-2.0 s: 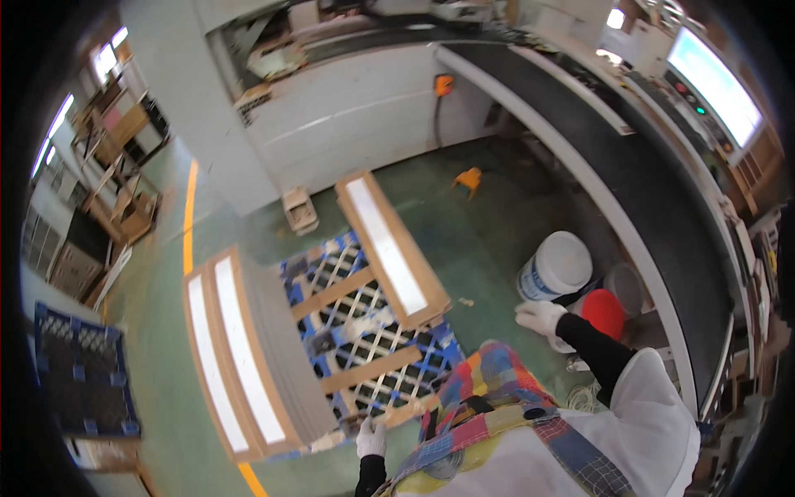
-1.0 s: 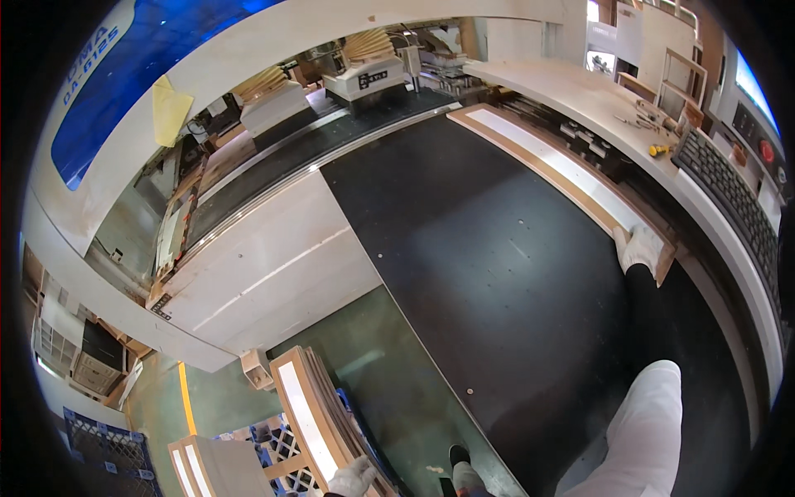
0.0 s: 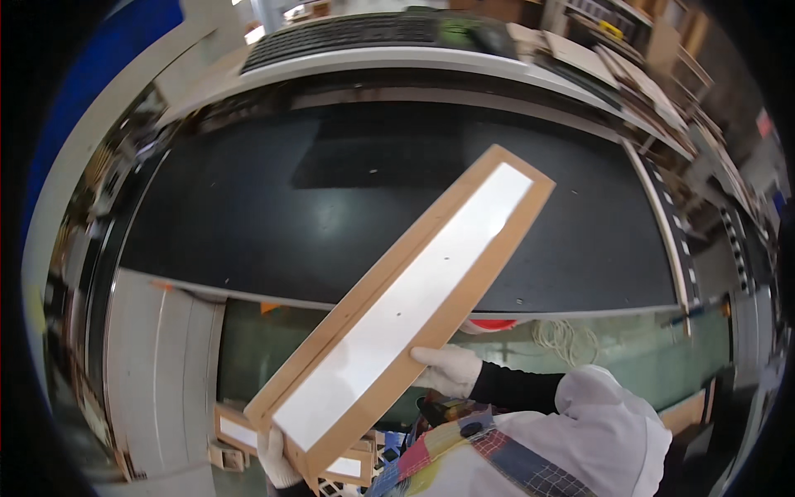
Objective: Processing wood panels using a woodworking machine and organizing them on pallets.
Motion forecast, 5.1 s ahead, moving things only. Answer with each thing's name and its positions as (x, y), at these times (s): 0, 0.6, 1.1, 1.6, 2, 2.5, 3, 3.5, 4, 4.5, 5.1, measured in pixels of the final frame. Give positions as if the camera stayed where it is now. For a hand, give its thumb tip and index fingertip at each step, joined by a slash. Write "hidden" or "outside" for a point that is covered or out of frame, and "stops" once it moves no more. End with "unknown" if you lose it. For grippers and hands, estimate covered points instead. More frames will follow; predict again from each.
long brown panel with white center: (404, 308) (579, 235) hidden hidden hidden hidden hidden hidden hidden hidden hidden
long brown panel with white center: (248, 436) (248, 436) (248, 436) (288, 452) (297, 433) (295, 451) (240, 476) (187, 279) (217, 171) (187, 178) (200, 156)
left hand: (271, 429)/(270, 412) (470, 318)/(476, 317) (410, 406)/(414, 405) (365, 467)/(361, 473) (366, 456)/(359, 465) (368, 459)/(368, 455) outside (162, 403)/(162, 379) (152, 294)/(162, 284) (147, 243)/(147, 231) (172, 182)/(168, 177)
right hand: (417, 347)/(400, 342) (625, 243)/(614, 240) (553, 182)/(543, 205) (335, 425)/(341, 419) (331, 434)/(325, 410) (325, 443)/(325, 441) (216, 434)/(217, 439) (206, 258)/(205, 253) (205, 186)/(206, 183) (178, 197)/(182, 199) (219, 172)/(220, 158)

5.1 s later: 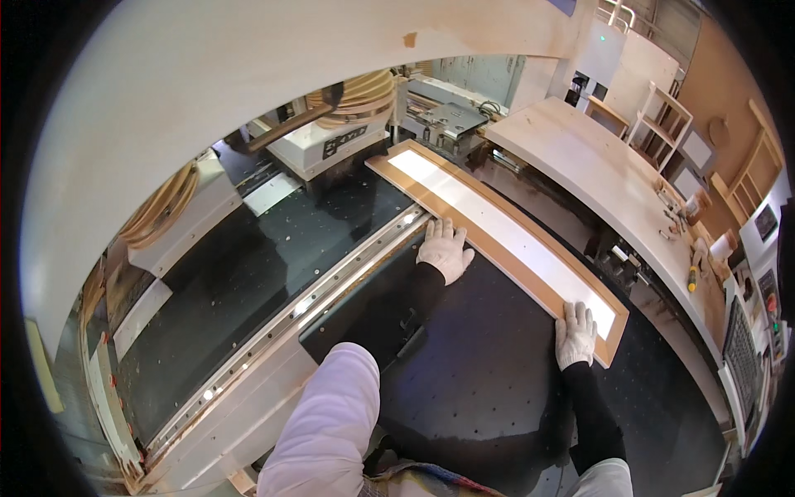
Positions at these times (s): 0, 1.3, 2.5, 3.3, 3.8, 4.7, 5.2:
long brown panel with white center: (509, 236) (516, 219) (517, 228) (546, 223) (546, 223) hidden hidden
left hand: (469, 251)/(458, 227) (491, 238)/(478, 214) (482, 237)/(468, 212) (497, 430)/(494, 407) outside unknown
right hand: (561, 325)/(571, 306) (581, 301)/(587, 285) (571, 298)/(578, 282) outside outside outside unknown

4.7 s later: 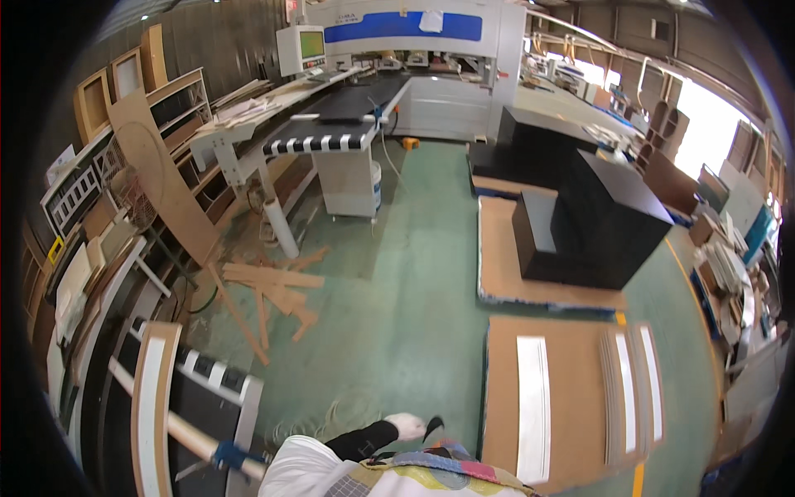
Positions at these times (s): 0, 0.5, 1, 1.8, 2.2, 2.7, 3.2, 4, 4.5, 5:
black rectangular panel: hidden (366, 81) (366, 81) (366, 81) (366, 81) (368, 80) (376, 81) (386, 102) (368, 111) (360, 107)
left hand: (420, 430)/(416, 430) (384, 315)/(377, 323) (446, 173)/(443, 177) (400, 100)/(395, 97) (395, 102)/(390, 100) (395, 101)/(390, 101) (409, 102)/(403, 102) (395, 99)/(397, 107) (363, 115)/(360, 116) (343, 123)/(337, 125)
right hand: outside (502, 255)/(505, 257) (522, 251)/(523, 256) (418, 98)/(415, 96) (383, 89)/(380, 85) (372, 91)/(369, 89) (386, 91)/(385, 92) (384, 92)/(383, 94) (374, 102)/(374, 104) (366, 104)/(368, 108)

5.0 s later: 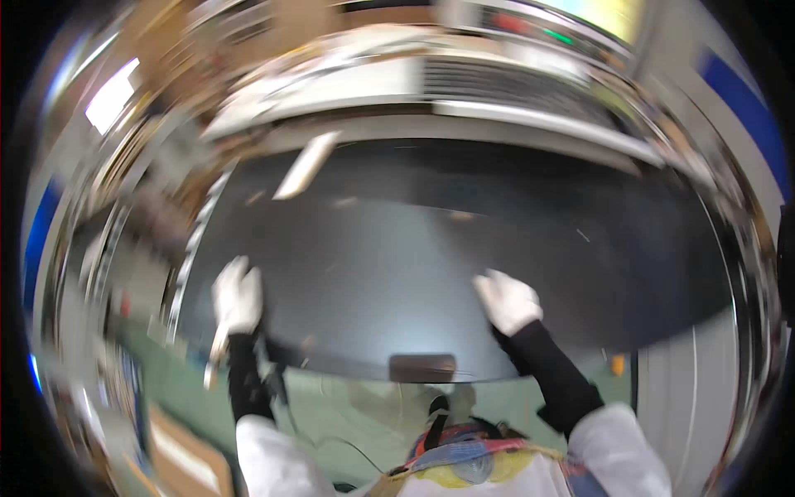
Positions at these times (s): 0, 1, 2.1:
left hand: (253, 273)/(243, 262) (583, 474)/(590, 472) (587, 482)/(592, 476)
right hand: (479, 280)/(490, 286) outside outside

